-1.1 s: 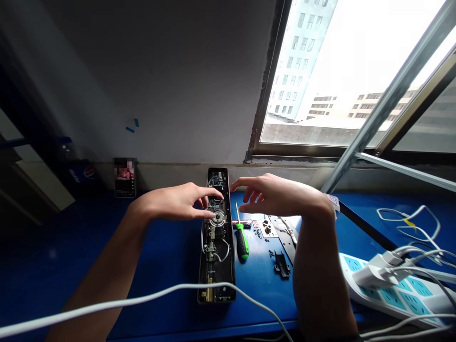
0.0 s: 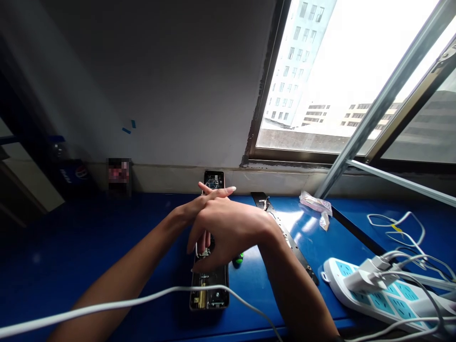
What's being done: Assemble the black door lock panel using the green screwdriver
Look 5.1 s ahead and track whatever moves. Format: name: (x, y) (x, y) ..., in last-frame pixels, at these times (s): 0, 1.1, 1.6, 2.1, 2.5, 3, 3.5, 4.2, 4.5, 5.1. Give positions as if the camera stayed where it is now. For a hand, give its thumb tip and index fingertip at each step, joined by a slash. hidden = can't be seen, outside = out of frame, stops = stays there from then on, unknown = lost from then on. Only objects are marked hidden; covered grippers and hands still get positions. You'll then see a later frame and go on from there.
black door lock panel: (210, 261) hidden hidden (210, 245) (210, 241) (211, 240) (211, 240) (212, 240) (210, 242) (208, 257)
green and black screwdriver: (239, 258) (239, 258) (239, 258) (239, 258) (239, 258) (237, 244) (234, 217) (240, 199) (247, 184) (255, 189)
right hand: (196, 270)/(193, 257) (196, 266)/(199, 255) (200, 277)/(172, 253) (211, 267)/(176, 246) (230, 225)/(221, 220) (231, 238)/(239, 234) (230, 215)/(235, 216) (236, 199)/(232, 198) (242, 188)/(247, 180) (246, 192)/(247, 180)

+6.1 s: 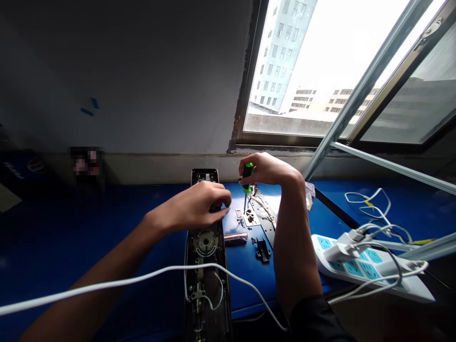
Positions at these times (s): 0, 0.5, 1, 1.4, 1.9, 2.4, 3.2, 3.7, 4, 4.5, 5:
black door lock panel: (207, 256) (206, 257) (206, 256) (206, 257) (206, 257) (207, 256) (207, 257) (206, 257) (206, 256) (206, 249) (206, 246)
green and black screwdriver: (248, 179) (247, 178) (243, 155) (243, 149) (238, 146) (233, 152) (234, 148) (231, 152) (220, 142) (192, 121) (176, 131)
left hand: (229, 212)/(227, 215) (221, 206)/(224, 207) (212, 220)/(218, 207) (211, 206)/(209, 204) (214, 206)/(200, 206) (209, 206)/(197, 208) (213, 206)/(196, 206) (213, 207)/(196, 208) (211, 202)/(192, 203) (188, 190)/(190, 170) (191, 175)/(198, 169)
right hand: (242, 184)/(244, 179) (242, 182)/(242, 176) (237, 146)/(236, 131) (237, 143)/(236, 130) (231, 141)/(232, 125) (227, 147)/(227, 133) (228, 143)/(229, 132) (223, 150)/(222, 130) (216, 154)/(217, 110) (200, 141)/(202, 90) (192, 149)/(182, 108)

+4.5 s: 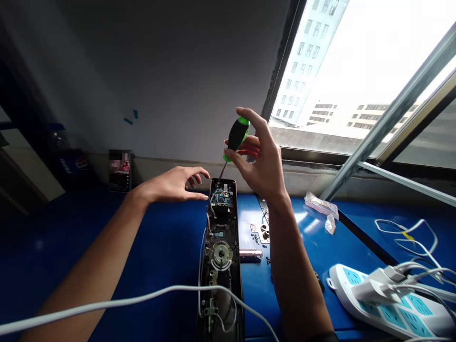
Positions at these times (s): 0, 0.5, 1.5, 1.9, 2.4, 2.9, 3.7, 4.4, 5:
green and black screwdriver: (235, 141) (218, 148) (216, 148) (219, 148) (223, 152) (220, 151) (216, 154) (214, 155) (212, 156)
left hand: (210, 198)/(212, 178) (212, 184)/(218, 178) (208, 190)/(222, 183) (209, 191)/(222, 178) (210, 191)/(222, 177) (207, 193)/(222, 180) (210, 191)/(226, 184) (213, 188)/(225, 183) (211, 185)/(221, 175)
right hand: (229, 154)/(237, 110) (219, 160)/(215, 123) (211, 157)/(212, 126) (216, 157)/(216, 124) (217, 153)/(220, 128) (220, 153)/(219, 121) (216, 155)/(211, 127) (212, 163)/(209, 132) (211, 165)/(208, 133)

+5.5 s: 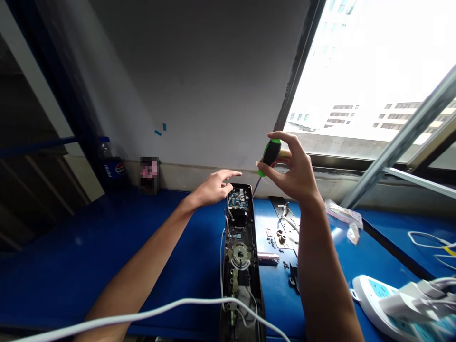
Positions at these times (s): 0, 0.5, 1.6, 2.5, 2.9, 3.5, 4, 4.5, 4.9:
green and black screwdriver: (269, 159) (271, 194) (284, 163) (275, 161) (270, 167) (262, 169) (267, 167) stops
left hand: (231, 186)/(243, 175) (255, 216)/(268, 215) (256, 223)/(258, 217) (255, 218)/(250, 217) (248, 215)/(247, 204) (243, 199)/(244, 193) (244, 207)/(245, 195) stops
right hand: (261, 166)/(267, 138) (268, 203)/(266, 185) (276, 166)/(284, 146) (267, 174)/(273, 136) (263, 177)/(264, 149) (257, 181)/(253, 157) (261, 177)/(260, 151) stops

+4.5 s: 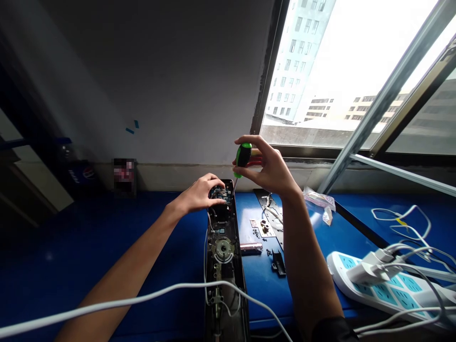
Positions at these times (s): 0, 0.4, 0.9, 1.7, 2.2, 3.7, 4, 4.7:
left hand: (227, 202)/(226, 189) (227, 202)/(225, 190) (234, 204)/(233, 197) (233, 203)/(229, 203) (231, 207)/(232, 197) (230, 214)/(231, 192) stops
right hand: (238, 171)/(235, 143) (239, 170)/(236, 143) (241, 167)/(242, 139) (236, 169)/(235, 139) (235, 172)/(231, 146) (241, 156)/(231, 143) (237, 161)/(230, 146) (241, 159)/(233, 148)

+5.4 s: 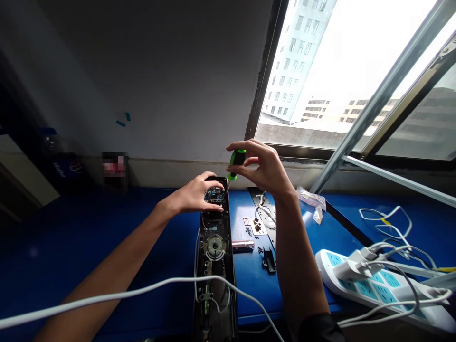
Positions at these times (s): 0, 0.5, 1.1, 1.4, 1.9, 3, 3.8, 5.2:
green and black screwdriver: (236, 164) (250, 155) (246, 187) (242, 187) (243, 183) (261, 148) (255, 149) (251, 147)
left hand: (224, 212)/(224, 190) (226, 212)/(227, 189) (234, 211)/(238, 212) (232, 210)/(237, 209) (230, 208)/(235, 207) (230, 200)/(228, 202) (232, 204)/(232, 198) (232, 205)/(233, 198)
right hand: (229, 168)/(225, 149) (245, 160)/(243, 135) (242, 191)/(241, 178) (238, 193)/(236, 179) (239, 187)/(239, 173) (254, 142)/(265, 115) (247, 144)/(257, 122) (245, 140)/(254, 119)

